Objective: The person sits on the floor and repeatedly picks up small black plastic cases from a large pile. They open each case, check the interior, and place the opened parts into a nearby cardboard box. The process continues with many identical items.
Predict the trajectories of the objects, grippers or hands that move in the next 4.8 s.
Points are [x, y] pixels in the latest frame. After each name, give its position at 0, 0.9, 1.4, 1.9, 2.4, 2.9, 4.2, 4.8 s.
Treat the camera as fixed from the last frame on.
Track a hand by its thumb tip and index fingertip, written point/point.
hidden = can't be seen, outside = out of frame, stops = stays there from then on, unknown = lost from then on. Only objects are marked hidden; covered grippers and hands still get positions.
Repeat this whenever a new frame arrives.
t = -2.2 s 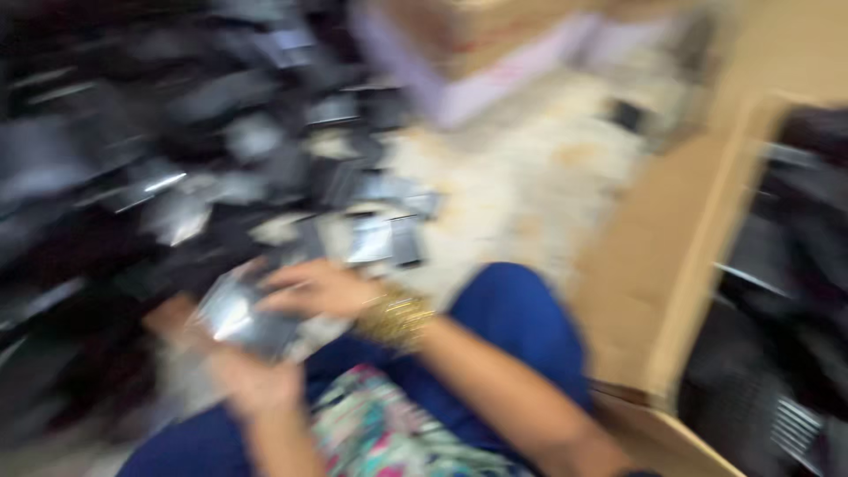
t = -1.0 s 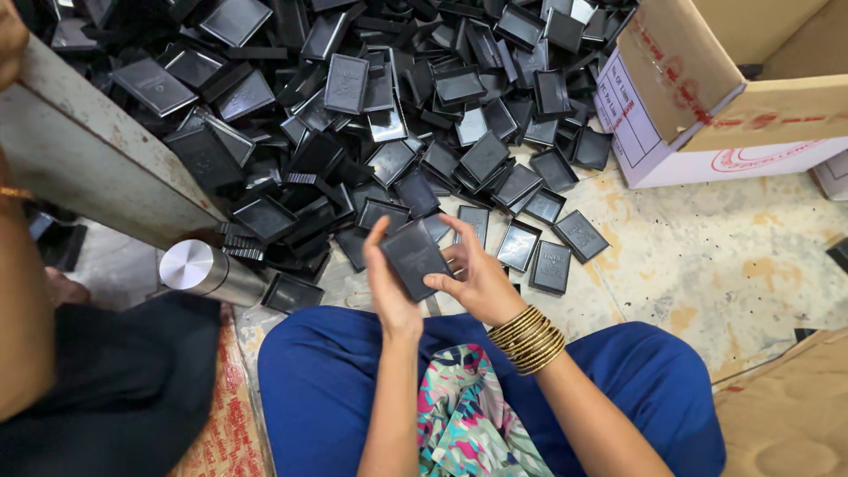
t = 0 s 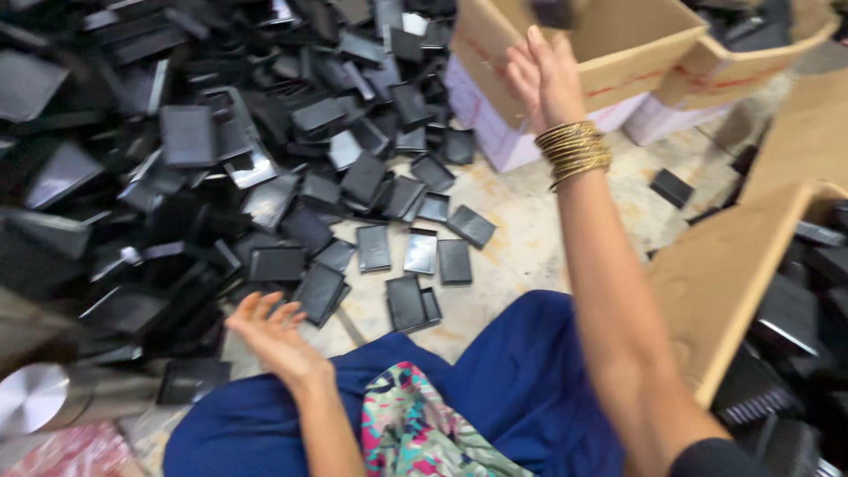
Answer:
black plastic case half: [405, 301] [404, 303] [327, 290] [342, 284] [285, 304] [297, 308] [491, 43] hidden
black plastic case half: [404, 199] [384, 236] [404, 210] [374, 203] [308, 292] [311, 296] [489, 44] hidden
black plastic case half: hidden hidden hidden hidden hidden hidden [388, 237] [371, 251]
left hand: [227, 326]/[254, 295] [405, 319]/[378, 283] [368, 296]/[348, 284] [323, 288]/[333, 266] [268, 291]/[285, 257] [273, 289]/[287, 257] [245, 311]/[265, 293] [279, 292]/[282, 288]
right hand: [535, 42]/[530, 36] [384, 234]/[406, 203] [392, 225]/[413, 204] [383, 206]/[376, 196] [323, 322]/[333, 283] [317, 309]/[305, 251] [492, 95]/[492, 78] [385, 268]/[375, 222]

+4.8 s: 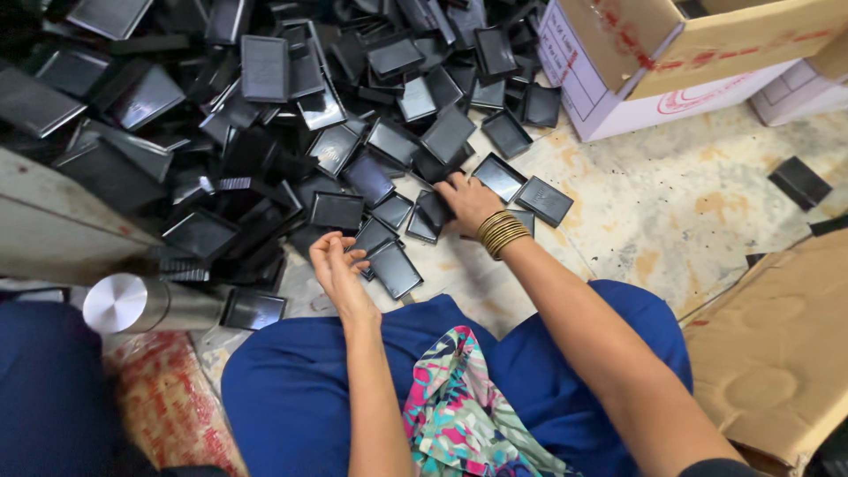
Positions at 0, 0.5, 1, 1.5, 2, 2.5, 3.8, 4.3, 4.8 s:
black plastic case half: [375, 240] [375, 240] [380, 238] [394, 225] [368, 239] [363, 241] hidden [405, 217] outside
black plastic case half: [435, 208] [438, 191] [419, 218] [421, 213] [383, 214] [377, 228] hidden [409, 212] outside
left hand: [341, 236]/[343, 233] [404, 251]/[360, 228] [379, 227]/[362, 219] [390, 223]/[380, 211] [339, 231]/[346, 200] [333, 233]/[337, 202] unknown
right hand: [445, 227]/[440, 178] [434, 226]/[447, 181] [421, 247]/[430, 196] [411, 203]/[415, 210] [393, 239]/[391, 186] [381, 257]/[377, 196] [361, 292]/[347, 253] [413, 236]/[414, 219] [555, 97]/[549, 76]

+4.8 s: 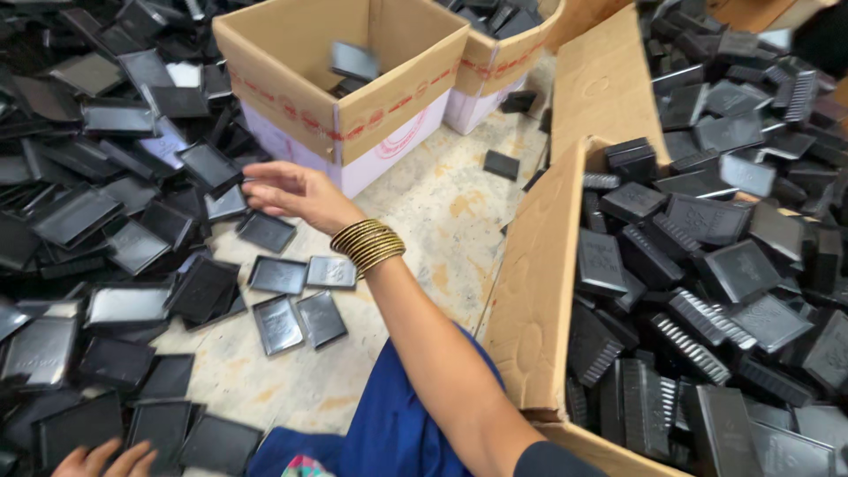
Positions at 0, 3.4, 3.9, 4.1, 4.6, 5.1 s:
black plastic case: hidden hidden hidden hidden [96, 461] [121, 460]

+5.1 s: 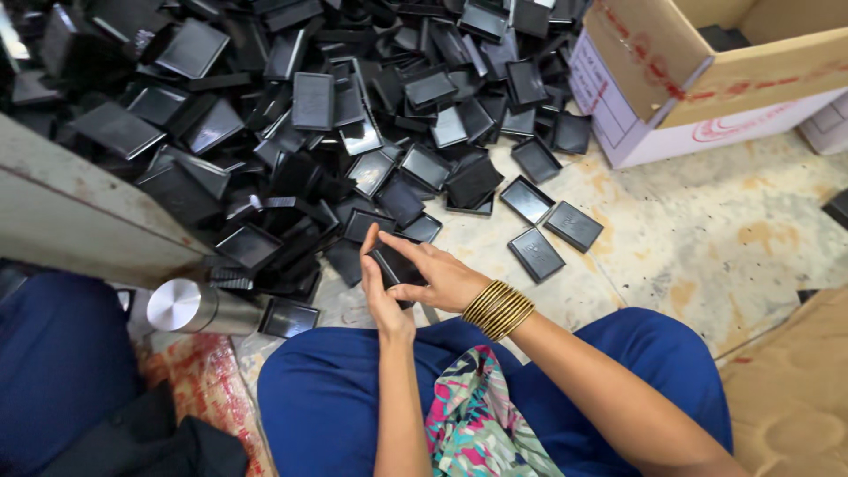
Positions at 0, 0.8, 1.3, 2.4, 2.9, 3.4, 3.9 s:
black plastic case: [396, 269] [401, 282] [624, 28] hidden hidden hidden hidden
black plastic case half: [535, 160] [535, 160] [535, 160] [489, 180] [448, 241] [466, 260] [431, 250]
left hand: [359, 257]/[371, 228] [350, 256]/[361, 266] [350, 259]/[372, 246] [363, 263]/[363, 256] [434, 253]/[454, 245] [416, 253]/[427, 252] [395, 249]/[413, 233]
right hand: [390, 298]/[381, 231] [410, 298]/[414, 267] [622, 67]/[612, 76] [490, 193]/[497, 174] [451, 275]/[456, 213] [460, 292]/[477, 242] [435, 289]/[425, 226]

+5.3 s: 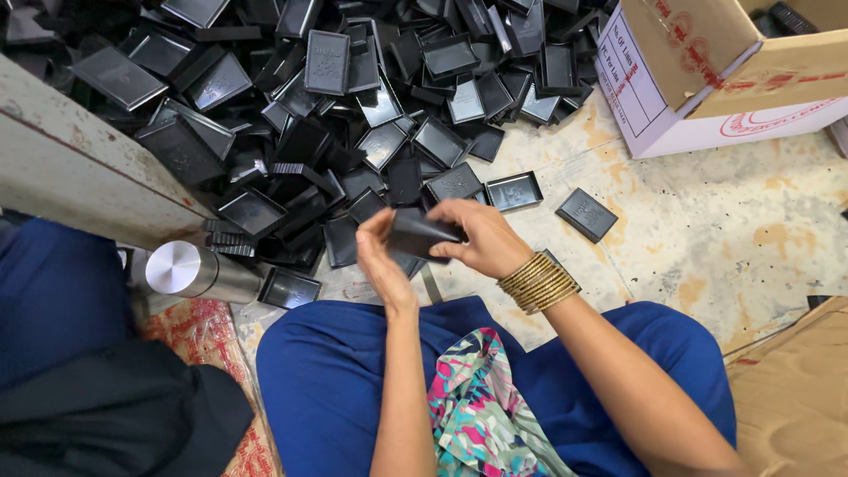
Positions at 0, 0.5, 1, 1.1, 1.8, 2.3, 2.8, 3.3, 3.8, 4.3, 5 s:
black plastic case half: [424, 236] [415, 262] hidden hidden hidden hidden hidden hidden hidden hidden hidden
black plastic case half: hidden hidden [438, 189] [438, 189] [458, 233] [475, 264] [444, 206] [422, 210] [427, 222] [427, 210] [423, 224]
black plastic case half: hidden hidden hidden hidden [434, 266] [424, 233] [426, 228] [400, 220] [412, 228] stops
left hand: [363, 232]/[386, 215] [353, 234]/[391, 246] [367, 231]/[385, 224] [346, 245]/[365, 237] [404, 237]/[392, 227] [433, 262]/[405, 219] [452, 245]/[412, 209] [393, 222]/[390, 190] [397, 217]/[401, 190] [405, 219]/[392, 195] [389, 221]/[398, 191]
right hand: [429, 260]/[427, 218] [442, 275]/[436, 249] [503, 162]/[495, 141] [417, 233]/[399, 208] [483, 208]/[483, 213] [491, 257]/[478, 234] [463, 207]/[459, 183] [427, 247]/[439, 192] [439, 239]/[444, 190] [432, 244]/[447, 183] [428, 245]/[433, 189]

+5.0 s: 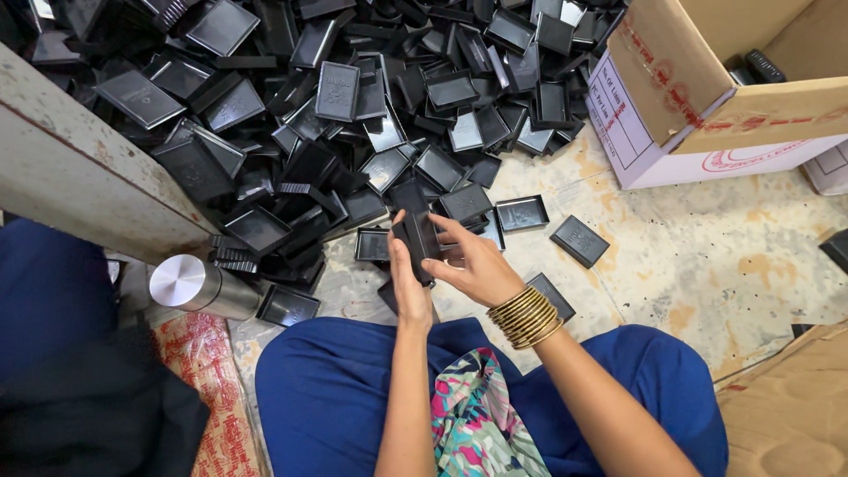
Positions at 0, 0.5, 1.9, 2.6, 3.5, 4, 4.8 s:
black plastic case half: [424, 245] [426, 247] [398, 291] hidden hidden hidden hidden
black plastic case half: [409, 249] [407, 254] [395, 295] hidden hidden hidden hidden
black plastic case half: hidden hidden hidden [411, 284] [398, 249] [399, 251] [405, 257]
black plastic case half: [465, 203] [465, 203] [465, 203] [465, 203] [472, 226] [422, 238] [417, 252]
left hand: [390, 241]/[400, 214] [385, 245]/[398, 215] [336, 263]/[372, 281] [338, 272]/[361, 254] [418, 253]/[401, 232] [377, 244]/[392, 219] [383, 244]/[395, 220]
right hand: [428, 265]/[433, 212] [427, 274]/[432, 209] [414, 311]/[411, 280] [497, 209]/[483, 166] [486, 228]/[487, 204] [416, 283]/[432, 253] [420, 286]/[414, 213]

